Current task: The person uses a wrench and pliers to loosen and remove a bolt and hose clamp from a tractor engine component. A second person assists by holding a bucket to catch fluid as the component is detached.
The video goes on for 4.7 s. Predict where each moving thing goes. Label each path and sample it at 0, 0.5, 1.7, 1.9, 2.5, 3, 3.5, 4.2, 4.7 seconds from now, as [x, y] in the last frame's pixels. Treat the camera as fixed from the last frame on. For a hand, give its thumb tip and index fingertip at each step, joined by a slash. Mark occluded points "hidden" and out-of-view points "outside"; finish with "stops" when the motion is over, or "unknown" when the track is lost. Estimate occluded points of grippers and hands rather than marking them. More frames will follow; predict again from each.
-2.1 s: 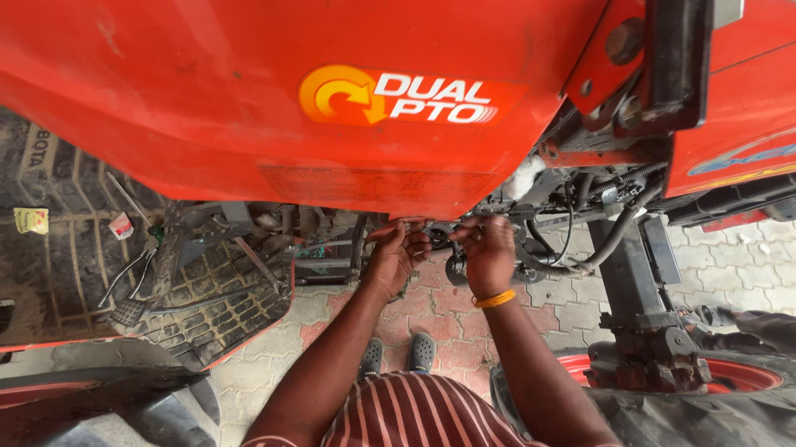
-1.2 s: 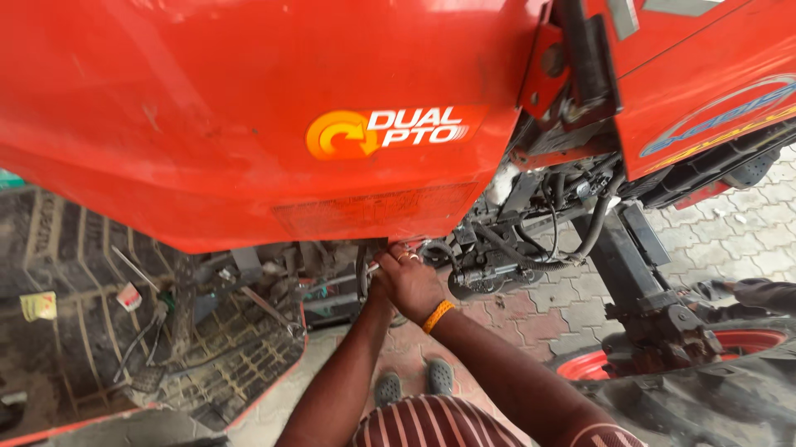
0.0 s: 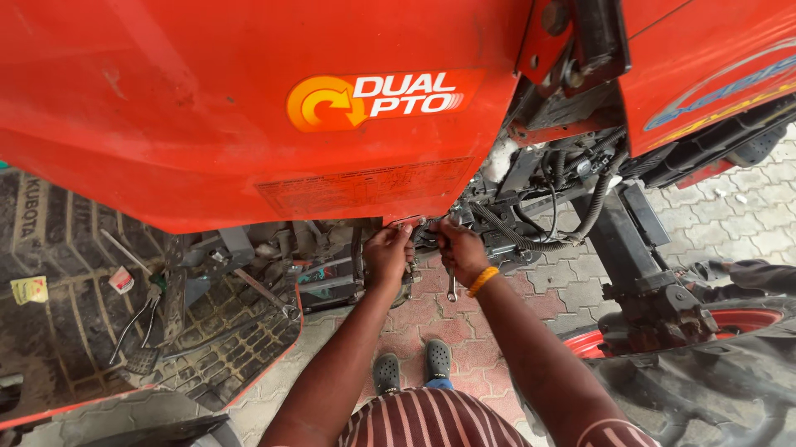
silver combination wrench: [449, 267] [434, 263] [466, 314] [461, 315] [332, 317] [215, 391] [193, 362] stops
metal slip-joint pliers: [141, 319] [141, 319] [141, 319] [141, 319] [141, 319] [141, 319] [141, 319] [134, 320] [69, 311]
left hand: [408, 224]/[409, 234] [395, 226]/[408, 233] [392, 231]/[403, 234] [390, 239]/[403, 237] [337, 343]/[351, 347] [223, 384]/[212, 374] [128, 363]/[115, 366] [168, 319]/[141, 306] [102, 307]/[79, 304]
right hand: [447, 217]/[436, 228] [424, 213]/[413, 225] [442, 278]/[432, 289] [438, 281]/[427, 291] [335, 298]/[321, 301] [417, 328]/[413, 324] [457, 360]/[457, 349] [455, 398]/[459, 380] [451, 388]/[450, 372]

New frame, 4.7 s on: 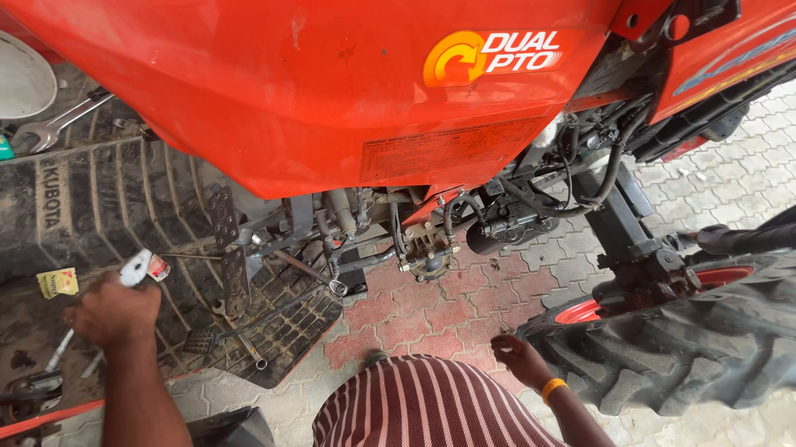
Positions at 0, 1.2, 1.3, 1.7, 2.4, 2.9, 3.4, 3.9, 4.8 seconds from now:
metal slip-joint pliers: [109, 298] [470, 279] [465, 279] [423, 292] [417, 290] [415, 284] [412, 282] [411, 271] [435, 255]
left hand: [145, 291]/[122, 290] [388, 278]/[392, 276] [381, 266]/[389, 265] [386, 253]/[393, 258] [393, 253]/[395, 255] [390, 253]/[395, 257] [391, 257]/[396, 254] [390, 257]/[398, 254] [441, 265]/[430, 255]
right hand: [488, 348]/[483, 335] [497, 295]/[465, 284] [489, 291]/[454, 282] [450, 309]/[413, 295] [441, 312]/[410, 294] [425, 297]/[419, 299] [415, 296]/[413, 300] [419, 285]/[410, 284] [462, 259]/[431, 250]

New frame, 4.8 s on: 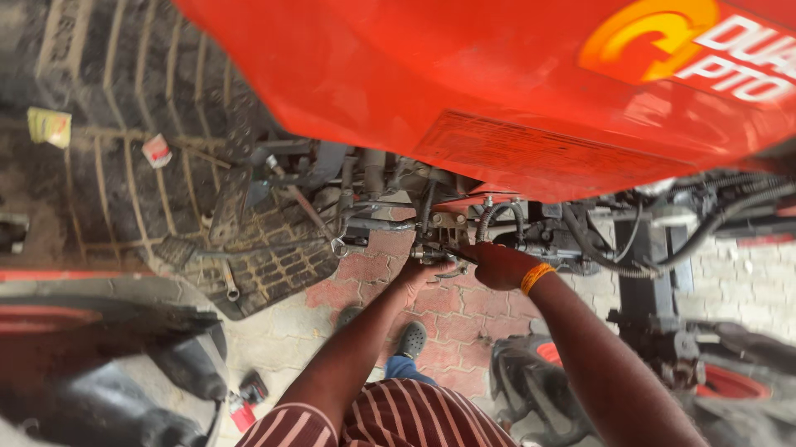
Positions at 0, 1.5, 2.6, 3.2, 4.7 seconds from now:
metal slip-joint pliers: [455, 253] [456, 232] [441, 255] [445, 256] [457, 251]
left hand: [456, 265]/[448, 248] [461, 247]/[451, 242] [457, 250]/[448, 236] [447, 259]/[439, 233] [416, 213]/[416, 219]
right hand: [483, 271]/[453, 246] [461, 259]/[445, 235] [449, 277]/[441, 255] [449, 276]/[443, 249] [495, 264]/[450, 253]

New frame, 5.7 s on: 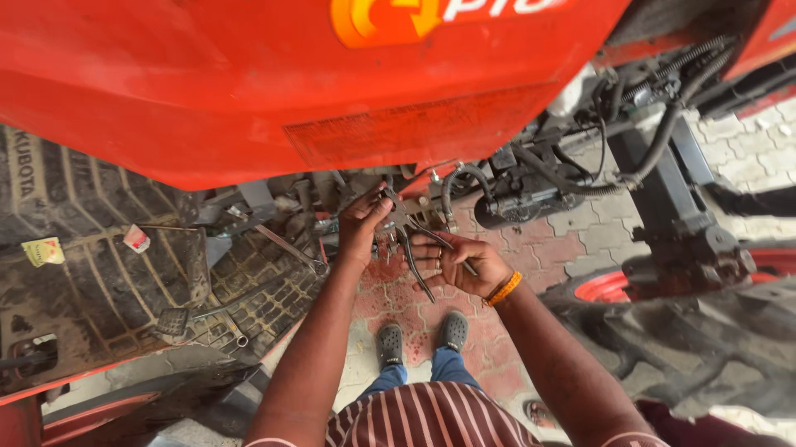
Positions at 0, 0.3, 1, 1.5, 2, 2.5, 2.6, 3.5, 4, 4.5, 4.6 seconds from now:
metal slip-joint pliers: [417, 246] [415, 261] [464, 374] outside outside [485, 425] [481, 417] [471, 400] [477, 372] [486, 287] [486, 277]
black rubber fuel hose with clamp: [383, 192] [384, 189] [381, 190] [387, 188] [394, 188] [400, 196] [400, 198] [387, 204] stops
left hand: [387, 203]/[383, 184] [386, 198]/[386, 182] [382, 190]/[383, 177] [390, 189]/[387, 176] [396, 200]/[392, 183] [418, 225]/[409, 197] [414, 230]/[406, 199] [386, 235]/[385, 212] [379, 226]/[384, 223] [399, 254]/[405, 255] [407, 252]/[409, 253]
right hand: [453, 258]/[418, 241] [445, 299]/[439, 286] [463, 389]/[457, 389] outside outside outside [485, 445]/[482, 441] [480, 427]/[473, 424] [482, 398]/[476, 389] [495, 329]/[484, 305] [497, 318]/[488, 298]

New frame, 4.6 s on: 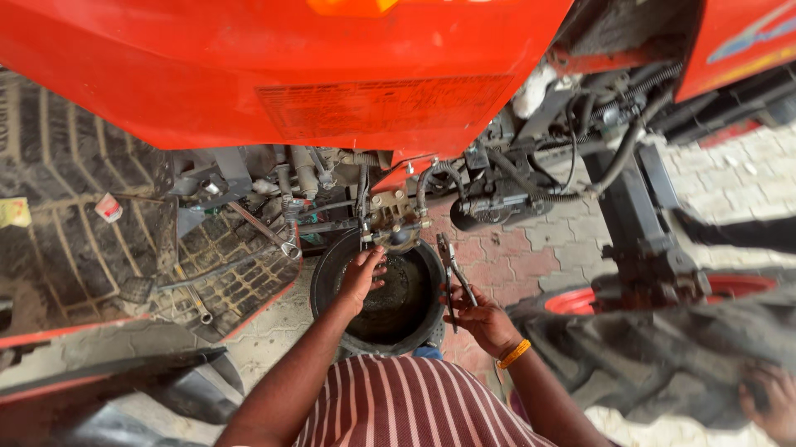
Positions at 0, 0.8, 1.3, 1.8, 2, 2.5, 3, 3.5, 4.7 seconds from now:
metal slip-joint pliers: [453, 274] [463, 275] [469, 274] [317, 300] [258, 284] stops
left hand: [380, 245]/[383, 248] [375, 230]/[378, 228] [381, 230]/[383, 228] [380, 248]/[383, 230] [381, 268]/[373, 240] [373, 272]/[373, 254] [393, 232]/[393, 222] [387, 229]/[385, 225] [386, 228]/[386, 227]
right hand: [460, 314]/[453, 295] [483, 307]/[466, 286] [480, 305]/[466, 285] [338, 318]/[321, 300] [282, 312]/[268, 295] [342, 267]/[331, 259] [438, 158]/[421, 171] [434, 161]/[420, 171] [435, 159]/[434, 167]

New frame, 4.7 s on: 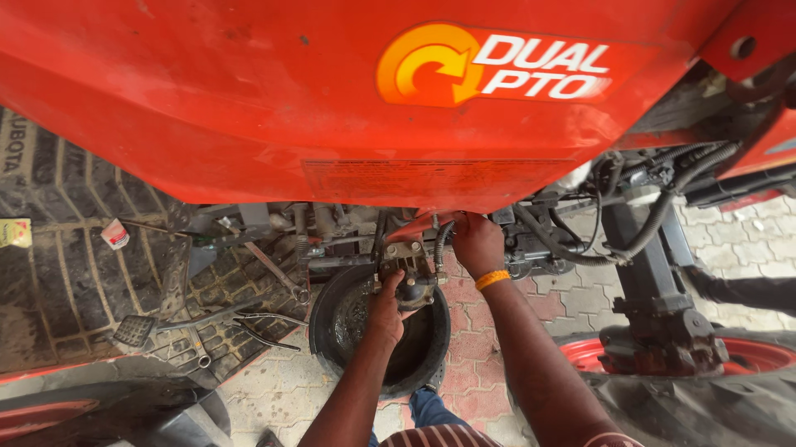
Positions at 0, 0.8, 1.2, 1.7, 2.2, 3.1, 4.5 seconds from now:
silver combination wrench: [193, 335] [193, 335] [193, 335] [193, 335] [207, 325] [203, 338] [459, 222]
left hand: [400, 273]/[399, 271] [401, 263]/[406, 262] [408, 256]/[413, 256] [397, 258]/[410, 257] [399, 268]/[407, 261] [396, 274]/[403, 264] [443, 237]/[437, 227]
right hand: [458, 209]/[456, 216] [409, 256]/[406, 262] [271, 305]/[279, 297] [247, 327]/[243, 322] [226, 363]/[213, 363] [232, 365]/[213, 372] [469, 225]/[467, 216]

